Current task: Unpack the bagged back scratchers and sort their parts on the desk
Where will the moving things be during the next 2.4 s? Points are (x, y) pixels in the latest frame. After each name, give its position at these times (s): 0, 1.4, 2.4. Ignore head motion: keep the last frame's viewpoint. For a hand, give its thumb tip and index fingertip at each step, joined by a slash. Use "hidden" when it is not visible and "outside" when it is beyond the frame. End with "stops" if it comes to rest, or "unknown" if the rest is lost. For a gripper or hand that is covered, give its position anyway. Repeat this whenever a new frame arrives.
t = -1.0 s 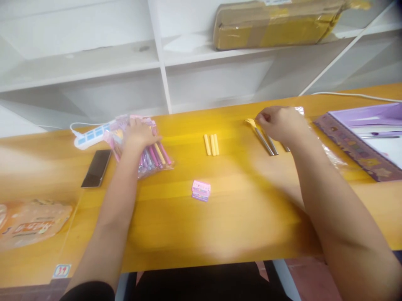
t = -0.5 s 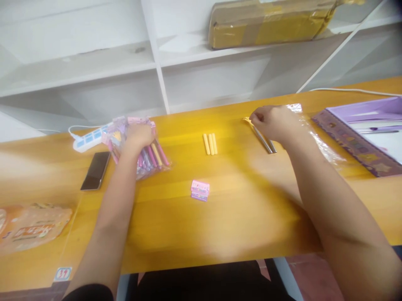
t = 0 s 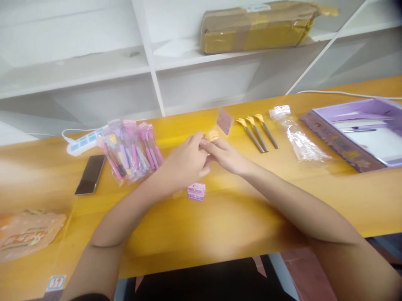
yellow claw back scratcher with metal shaft: (212, 136) (205, 150) (203, 141)
clear plastic wrapper: (217, 131) (208, 144) (206, 137)
purple label card: (225, 122) (214, 135) (195, 190)
left hand: (205, 160)/(203, 162) (212, 133)/(202, 148) (204, 127)/(207, 133)
right hand: (198, 142)/(197, 153) (218, 133)/(215, 131) (192, 167)/(192, 161)

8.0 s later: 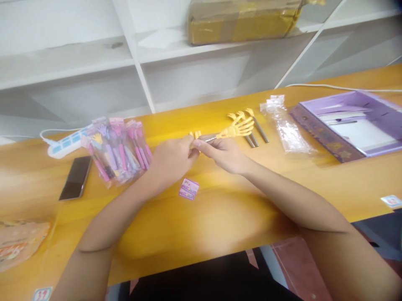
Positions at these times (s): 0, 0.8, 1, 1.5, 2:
yellow claw back scratcher with metal shaft: (225, 133) (231, 131) (236, 124) (245, 109) (233, 129)
yellow handle sleeve: hidden (172, 130) (129, 113) (164, 133) (182, 147)
left hand: (194, 149)/(191, 151) (167, 127)/(164, 137) (135, 119)/(132, 125) (167, 145)/(166, 130) (185, 153)/(184, 145)
right hand: (191, 144)/(211, 157) (209, 121)/(228, 139) unknown

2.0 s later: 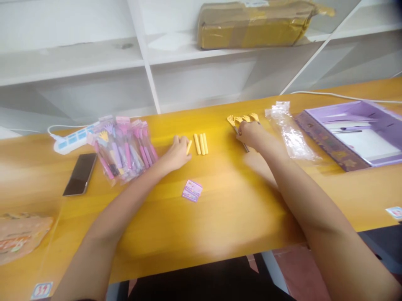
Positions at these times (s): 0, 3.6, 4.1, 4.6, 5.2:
yellow claw back scratcher with metal shaft: (237, 132) (253, 142) stops
yellow claw back scratcher with metal shaft: (108, 146) hidden (165, 146) (167, 192) (157, 191)
clear plastic wrapper: hidden hidden (167, 133) (172, 171) (166, 167)
purple label card: hidden hidden (191, 115) (202, 154) (198, 149)
right hand: (237, 137)/(238, 134) (229, 117)/(230, 121) (192, 128)/(194, 125) (202, 159)/(199, 154) (215, 129)/(208, 133)

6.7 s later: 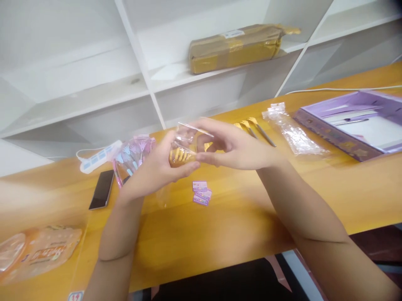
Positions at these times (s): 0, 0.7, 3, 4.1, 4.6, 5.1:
yellow claw back scratcher with metal shaft: (179, 156) (204, 145) (208, 110) (211, 144) stops
yellow handle sleeve: (165, 196) (177, 182) (182, 137) hidden (180, 146) hidden
clear plastic wrapper: (185, 144) (234, 106) (292, 131) stops
left hand: (202, 163)/(196, 142) (204, 165)/(201, 168) (183, 144)/(179, 154) (176, 143)/(180, 147) (174, 140)/(173, 146) (176, 145)/(180, 149)
right hand: (195, 158)/(182, 143) (267, 56)/(255, 74) unknown

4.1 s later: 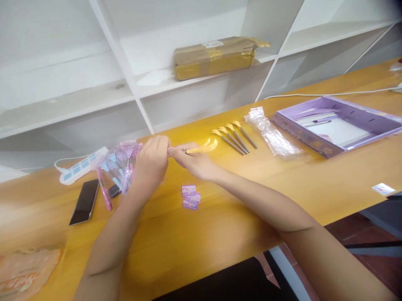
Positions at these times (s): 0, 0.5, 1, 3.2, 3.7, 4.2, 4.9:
yellow claw back scratcher with metal shaft: (196, 150) (195, 150) (194, 148) (193, 153) (205, 147) (203, 142) (196, 184)
yellow handle sleeve: hidden (166, 153) hidden (168, 154) (174, 147) (174, 153) (173, 161)
left hand: (162, 150)/(166, 154) (160, 146)/(159, 153) (163, 151)/(166, 155) (166, 141)/(162, 154) (173, 134)/(166, 148) (176, 139)/(172, 154) (178, 144)/(170, 154)

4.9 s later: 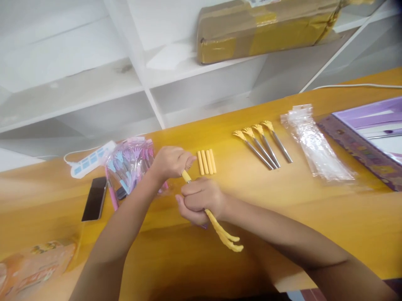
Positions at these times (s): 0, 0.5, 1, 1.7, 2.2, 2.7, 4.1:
yellow claw back scratcher with metal shaft: (214, 222) (231, 213) (225, 213) (228, 225) (250, 216) (211, 235) (203, 165)
yellow handle sleeve: (186, 176) (195, 176) (197, 182) (191, 182) (172, 174) (153, 166) (199, 176)
left hand: (193, 156)/(182, 165) (201, 158)/(190, 168) (204, 168)/(194, 179) (195, 164)/(185, 175) (201, 165)/(191, 177) (172, 152)/(161, 166) (187, 151)/(185, 154)
right hand: (177, 197)/(206, 207) (194, 198)/(218, 203) (190, 193)/(214, 200) (194, 215)/(222, 222) (197, 185)/(208, 197) (208, 278)/(232, 263) (229, 184)/(228, 188)

